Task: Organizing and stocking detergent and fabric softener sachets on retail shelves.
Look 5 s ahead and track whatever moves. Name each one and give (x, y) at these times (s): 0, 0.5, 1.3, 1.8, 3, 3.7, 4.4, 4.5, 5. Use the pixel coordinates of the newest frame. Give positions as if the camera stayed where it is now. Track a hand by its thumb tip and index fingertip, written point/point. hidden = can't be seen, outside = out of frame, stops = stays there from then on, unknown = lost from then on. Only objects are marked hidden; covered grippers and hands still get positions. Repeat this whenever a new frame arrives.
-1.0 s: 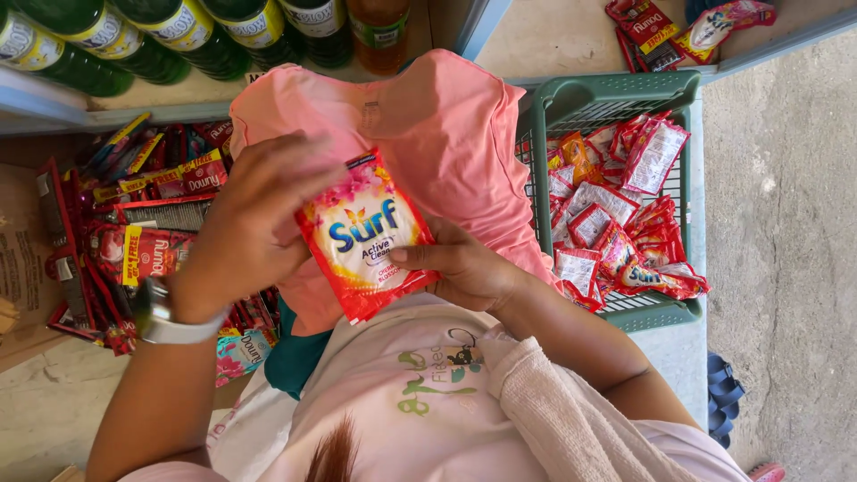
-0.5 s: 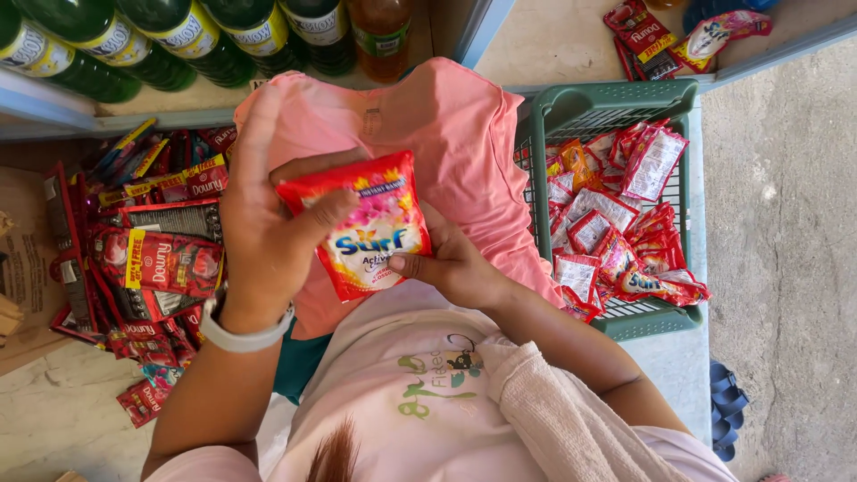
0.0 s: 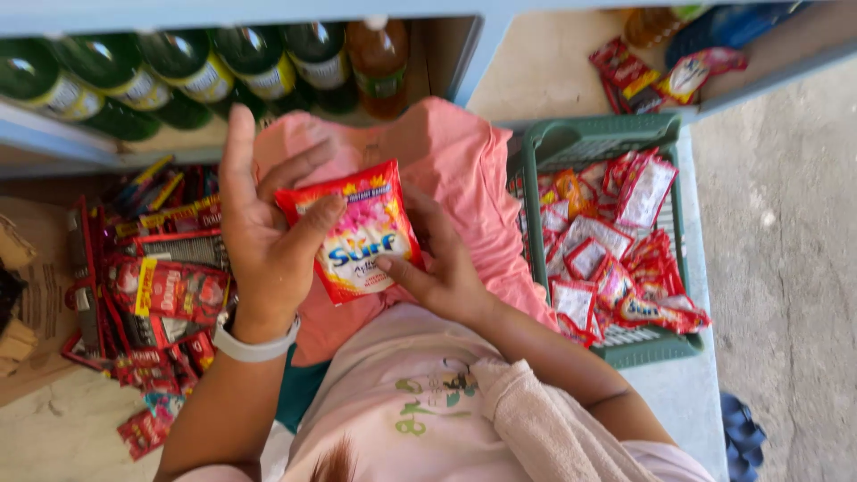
folded bundle of red Surf sachets: (355, 234) (297, 195) outside outside hidden hidden hidden hidden hidden
strip of red Surf Cherry Blossom sachets: hidden hidden hidden hidden hidden (588, 241) (562, 242) (562, 241) (573, 243)
left hand: (343, 199)/(235, 113) (237, 178)/(139, 74) outside outside (6, 24)/(25, 17) (560, 200)/(555, 200) (548, 191)/(553, 189) stops
right hand: (382, 262)/(392, 200) (332, 251)/(294, 160) outside outside (448, 183)/(436, 134) (599, 213)/(601, 197) (565, 212)/(563, 210) (569, 207)/(567, 210) (576, 225)/(577, 219)

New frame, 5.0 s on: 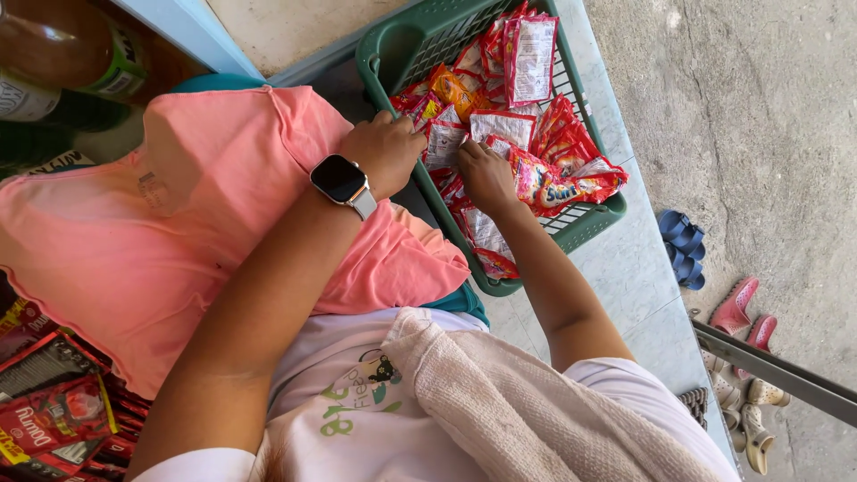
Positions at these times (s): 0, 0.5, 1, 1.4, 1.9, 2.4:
strip of red Surf Cherry Blossom sachets: (466, 185) (477, 116) (438, 246) (290, 237) (277, 230) (168, 255)
left hand: (407, 154)/(412, 147) (450, 129)/(446, 56) (389, 298)/(363, 256) (237, 241)/(261, 215) (267, 286)/(190, 225) (8, 292)/outside
right hand: (461, 165)/(460, 158) (524, 83)/(525, 83) (487, 280)/(524, 227) (338, 289)/(306, 258) (340, 161)/(315, 152) (267, 387)/(214, 318)

